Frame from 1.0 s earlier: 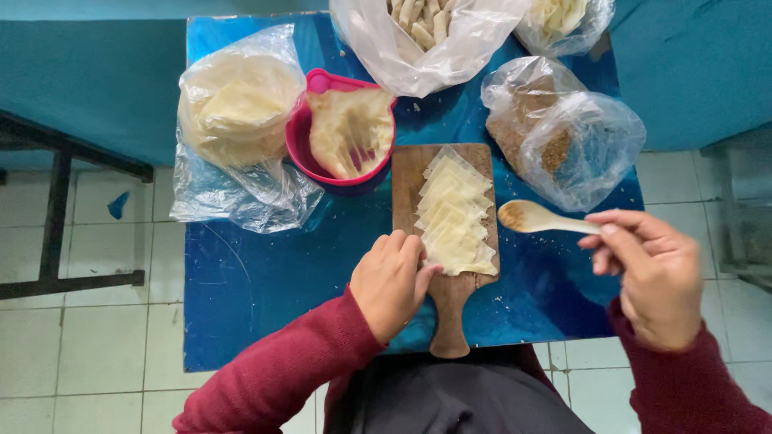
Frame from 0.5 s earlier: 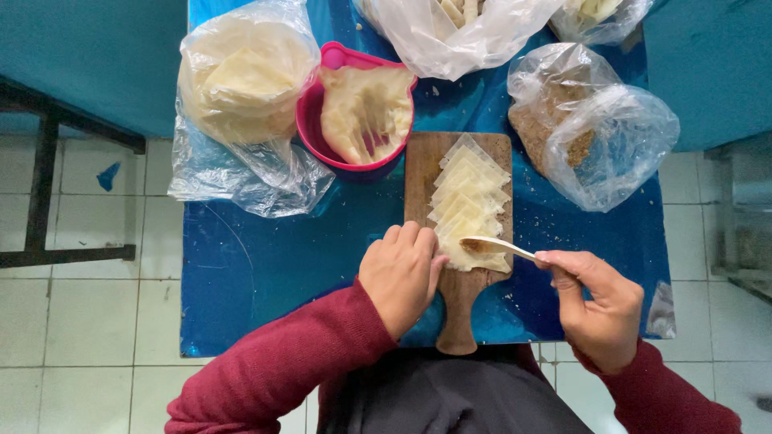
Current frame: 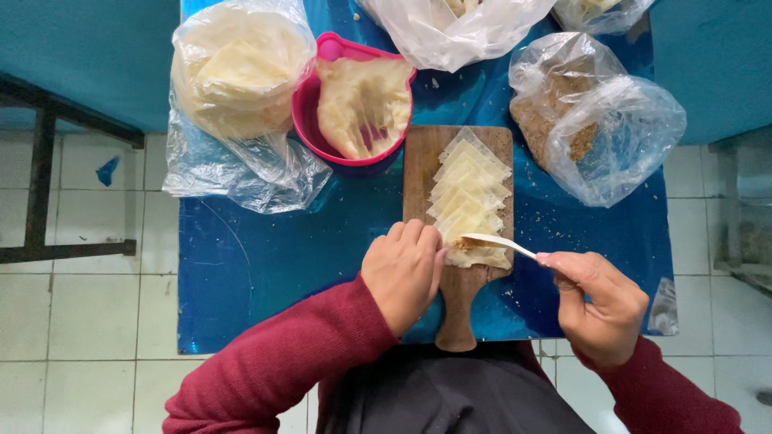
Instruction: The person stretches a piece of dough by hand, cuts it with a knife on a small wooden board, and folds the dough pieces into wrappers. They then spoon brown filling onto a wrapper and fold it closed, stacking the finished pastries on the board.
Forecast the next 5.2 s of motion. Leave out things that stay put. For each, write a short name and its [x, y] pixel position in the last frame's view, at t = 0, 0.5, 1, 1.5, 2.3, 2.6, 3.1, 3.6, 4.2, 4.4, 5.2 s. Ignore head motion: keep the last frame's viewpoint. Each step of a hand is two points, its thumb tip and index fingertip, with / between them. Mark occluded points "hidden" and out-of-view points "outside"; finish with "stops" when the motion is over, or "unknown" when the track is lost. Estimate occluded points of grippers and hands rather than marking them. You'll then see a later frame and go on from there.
cream plastic spoon: [499, 241] [500, 239] [501, 237] [622, 161] [592, 169] stops
left hand: [444, 255]/[436, 248] [450, 254]/[449, 245] [450, 251]/[454, 234] [454, 256]/[458, 239] [463, 258]/[465, 243] [470, 273]/[467, 252] [456, 262]/[465, 247] [457, 269]/[465, 254] [453, 266]/[468, 248] [456, 263]/[469, 245] [462, 273]/[471, 243]
right hand: [561, 266]/[548, 255] [560, 264]/[548, 254] [557, 268]/[546, 258] [665, 192]/[677, 187] [492, 268]/[494, 256] [502, 264]/[488, 248] [504, 250]/[491, 240] [491, 240]/[500, 233] [488, 242]/[494, 228] [489, 241]/[496, 226] [484, 248]/[481, 238]

